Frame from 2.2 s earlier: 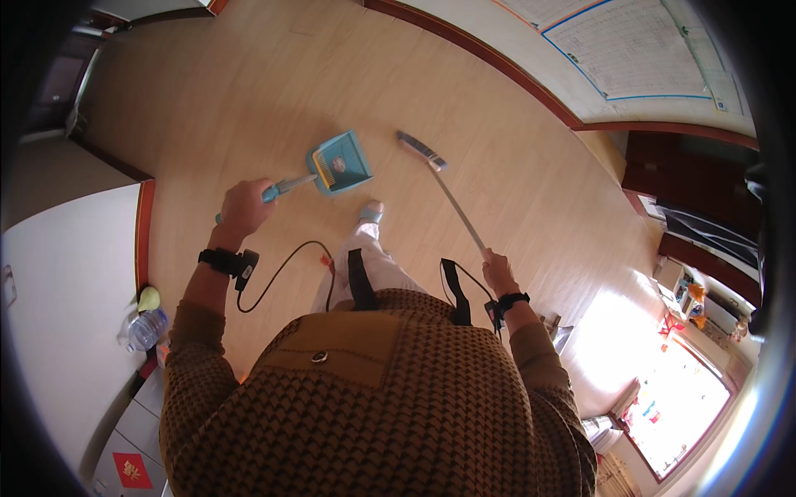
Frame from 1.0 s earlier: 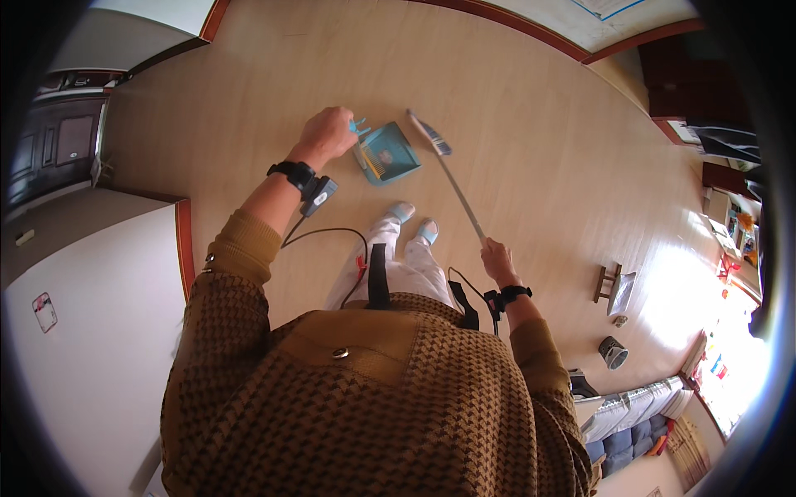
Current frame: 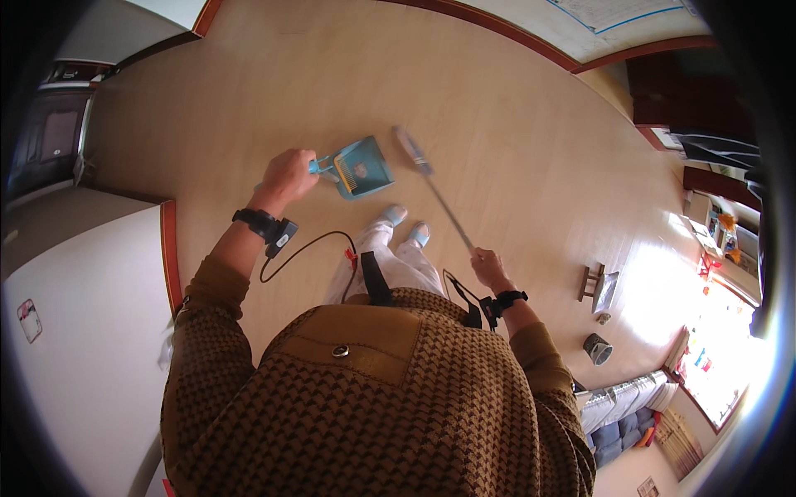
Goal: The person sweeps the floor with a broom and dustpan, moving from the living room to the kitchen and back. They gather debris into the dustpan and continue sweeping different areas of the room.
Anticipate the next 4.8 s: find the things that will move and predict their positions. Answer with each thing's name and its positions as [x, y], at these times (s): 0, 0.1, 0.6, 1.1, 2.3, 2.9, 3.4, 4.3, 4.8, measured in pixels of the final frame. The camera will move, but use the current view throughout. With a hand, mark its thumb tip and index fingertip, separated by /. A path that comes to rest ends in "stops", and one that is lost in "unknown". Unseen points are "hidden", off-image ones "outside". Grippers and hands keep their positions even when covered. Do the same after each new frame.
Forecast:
teal long-handled dustpan: [356, 170] [352, 170] [355, 170] [360, 177] [576, 149] [635, 144] [663, 155] [682, 166] [682, 163]
pink broom with gray handle: [437, 194] [410, 199] [495, 177] [418, 205] [503, 339] [601, 281] [649, 245] [678, 232] [683, 179]
left hand: [310, 172]/[308, 167] [310, 171]/[308, 166] [295, 183]/[290, 179] [301, 177]/[297, 169] [549, 72]/[547, 60] [628, 94]/[626, 87] [663, 111]/[662, 105] [688, 130]/[686, 126] [693, 136]/[691, 129]
right hand: [474, 256]/[475, 254] [474, 260]/[474, 256] [519, 254]/[519, 257] [475, 268]/[473, 274] [493, 349]/[493, 353] [594, 288]/[596, 293] [646, 254]/[647, 257] [675, 262]/[671, 266] [683, 211]/[680, 212]

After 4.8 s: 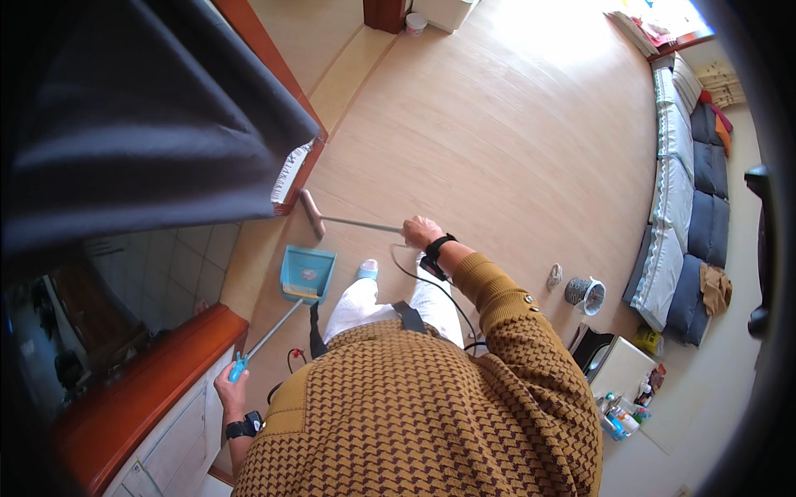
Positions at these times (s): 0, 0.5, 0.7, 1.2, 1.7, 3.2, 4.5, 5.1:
teal long-handled dustpan: [306, 278] [334, 264] [357, 241] [394, 177] [395, 123] [487, 32] [533, 14] [535, 2]
pink broom with gray handle: [345, 221] [530, 197] [563, 177] [440, 117] [539, 119] [596, 97] [613, 95] [550, 9]
left hand: [245, 372]/[236, 363] [274, 346]/[265, 341] [283, 326]/[274, 320] [311, 256]/[300, 250] [332, 177]/[320, 171] [441, 20]/[431, 17] outside outside
right hand: [412, 234]/[413, 236] [563, 239]/[565, 242] [577, 220]/[578, 224] [505, 145]/[507, 151] [575, 150]/[578, 156] [606, 124]/[607, 132] [625, 119]/[626, 126] [581, 37]/[581, 41]

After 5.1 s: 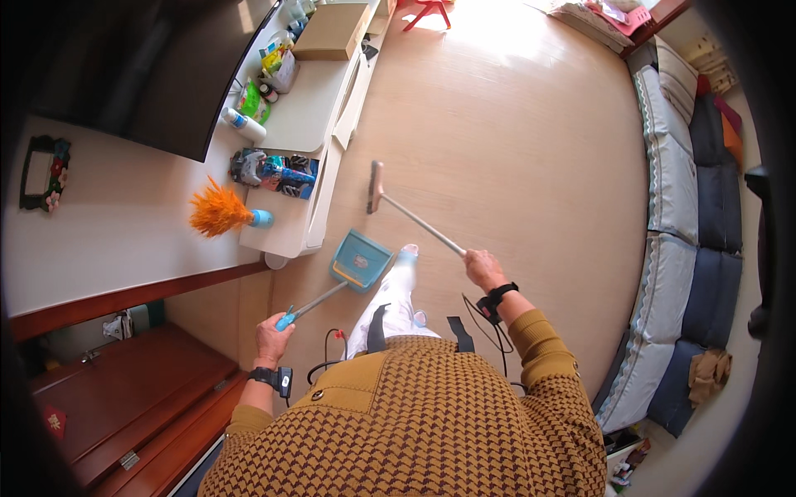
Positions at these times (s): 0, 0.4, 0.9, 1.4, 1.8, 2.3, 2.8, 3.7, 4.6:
teal long-handled dustpan: [357, 265] [359, 242] [371, 190] [385, 165] [392, 150] [406, 95] [408, 69] [442, 26] [454, 7]
pink broom with gray handle: [408, 212] [387, 190] [545, 216] [450, 127] [435, 118] [558, 136] [471, 56] [562, 87] [489, 3]
left hand: [293, 327]/[287, 316] [291, 313]/[284, 304] [297, 262]/[291, 253] [316, 230]/[306, 222] [316, 205]/[307, 199] [333, 128]/[325, 126] [350, 98]/[340, 95] [385, 26]/[376, 25] outside
right hand: [466, 259]/[468, 261] [447, 226]/[451, 231] [564, 261]/[566, 270] [510, 165]/[511, 170] [490, 149]/[493, 155] [575, 166]/[577, 176] [520, 87]/[523, 94] [581, 115]/[584, 124] [520, 25]/[519, 28]

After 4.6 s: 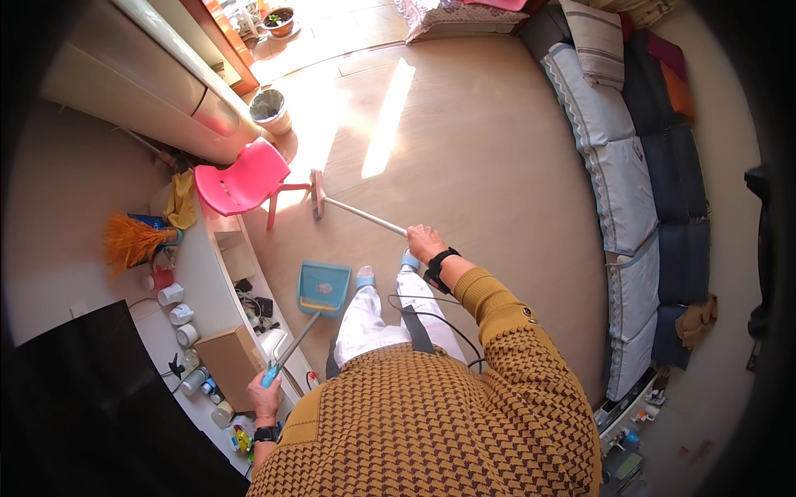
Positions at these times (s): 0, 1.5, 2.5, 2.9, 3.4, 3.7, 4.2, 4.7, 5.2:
teal long-handled dustpan: [323, 292] [377, 151] [400, 148] [428, 104] [436, 64] [438, 51] [460, 35] [490, 30] [490, 22]
pink broom with gray handle: [351, 209] [393, 88] [558, 254] [571, 223] [471, 55] [433, 37] [531, 108] [573, 197] [536, 63]
left hand: [278, 377]/[269, 371] [296, 208]/[289, 203] [308, 132]/[303, 131] [344, 98]/[339, 93] [379, 71]/[372, 71] [391, 55]/[379, 55] [417, 22]/[407, 22] [458, 21]/[452, 20] [460, 9]/[452, 10]
right hand: [415, 237]/[415, 237] [438, 128]/[435, 131] [554, 289]/[552, 294] [571, 264]/[571, 270] [514, 96]/[513, 98] [478, 66]/[475, 69] [554, 153]/[551, 160] [573, 223]/[574, 229] [573, 105]/[577, 113]

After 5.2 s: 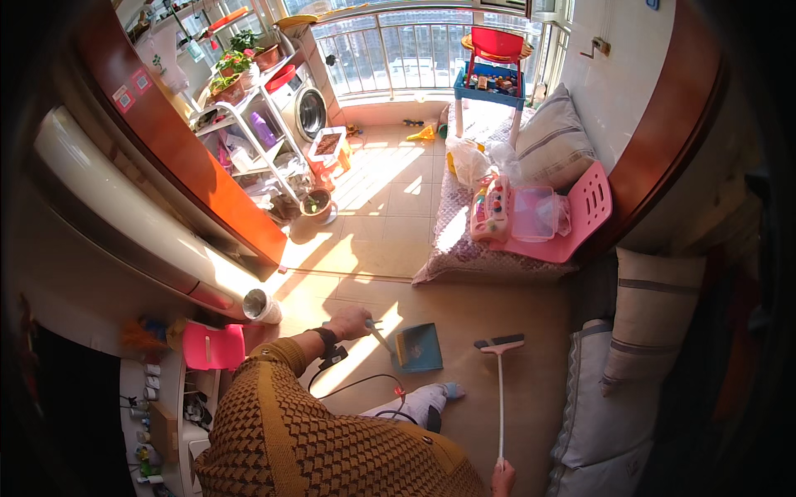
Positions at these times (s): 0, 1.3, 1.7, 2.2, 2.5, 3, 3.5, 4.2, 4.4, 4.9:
teal long-handled dustpan: [414, 349] [485, 328] [486, 331] [483, 345] [479, 366] [474, 395] [481, 419] [516, 478] [511, 494] outside
pink broom with gray handle: [501, 385] [524, 427] [551, 324] [542, 406] [516, 482] outside outside outside outside outside
left hand: [369, 331]/[368, 324] [429, 320]/[429, 315] [426, 324]/[426, 317] [430, 324]/[429, 317] [434, 335]/[434, 328] [437, 343]/[434, 336] [463, 371]/[455, 369] [525, 421]/[526, 416] [539, 444]/[540, 439] outside
right hand: [499, 459]/[499, 466] outside [549, 384]/[547, 386] [510, 464]/[508, 468] outside outside outside outside outside outside

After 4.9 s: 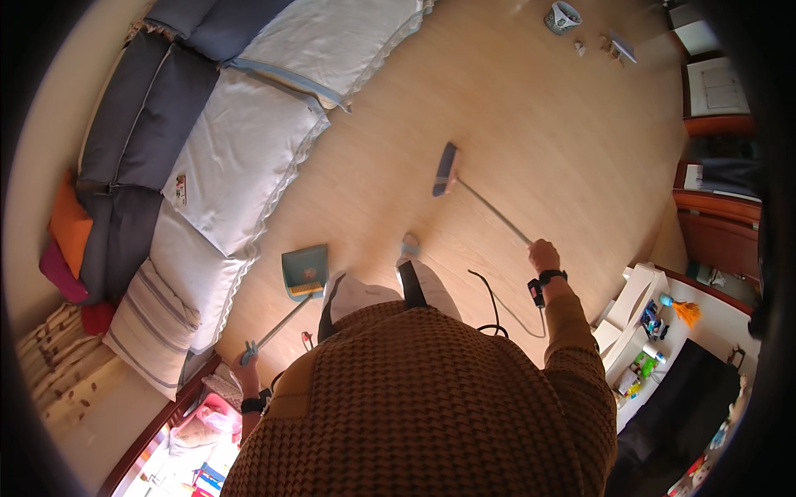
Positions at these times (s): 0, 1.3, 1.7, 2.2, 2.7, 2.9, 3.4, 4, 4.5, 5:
teal long-handled dustpan: [306, 275] [321, 174] [344, 128] [391, 78] [426, 35] [433, 26] [434, 8] outside outside outside
pink broom with gray handle: [480, 199] [482, 123] [430, 73] [471, 76] [540, 80] [499, 43] [471, 20] [544, 28] outside [562, 33]
left hand: [256, 356]/[252, 352] [248, 248]/[245, 242] [265, 204]/[261, 199] [302, 130]/[296, 130] [349, 56]/[343, 54] [361, 39]/[358, 39] [372, 16]/[365, 17] outside outside outside
right hand: [529, 246]/[535, 251] [514, 169]/[519, 179] [484, 119]/[487, 125] [514, 125]/[516, 132] [572, 134]/[573, 141] [544, 90]/[545, 95] [517, 55]/[518, 59] [572, 61]/[573, 69] [525, 12]/[525, 16] [587, 65]/[588, 70]

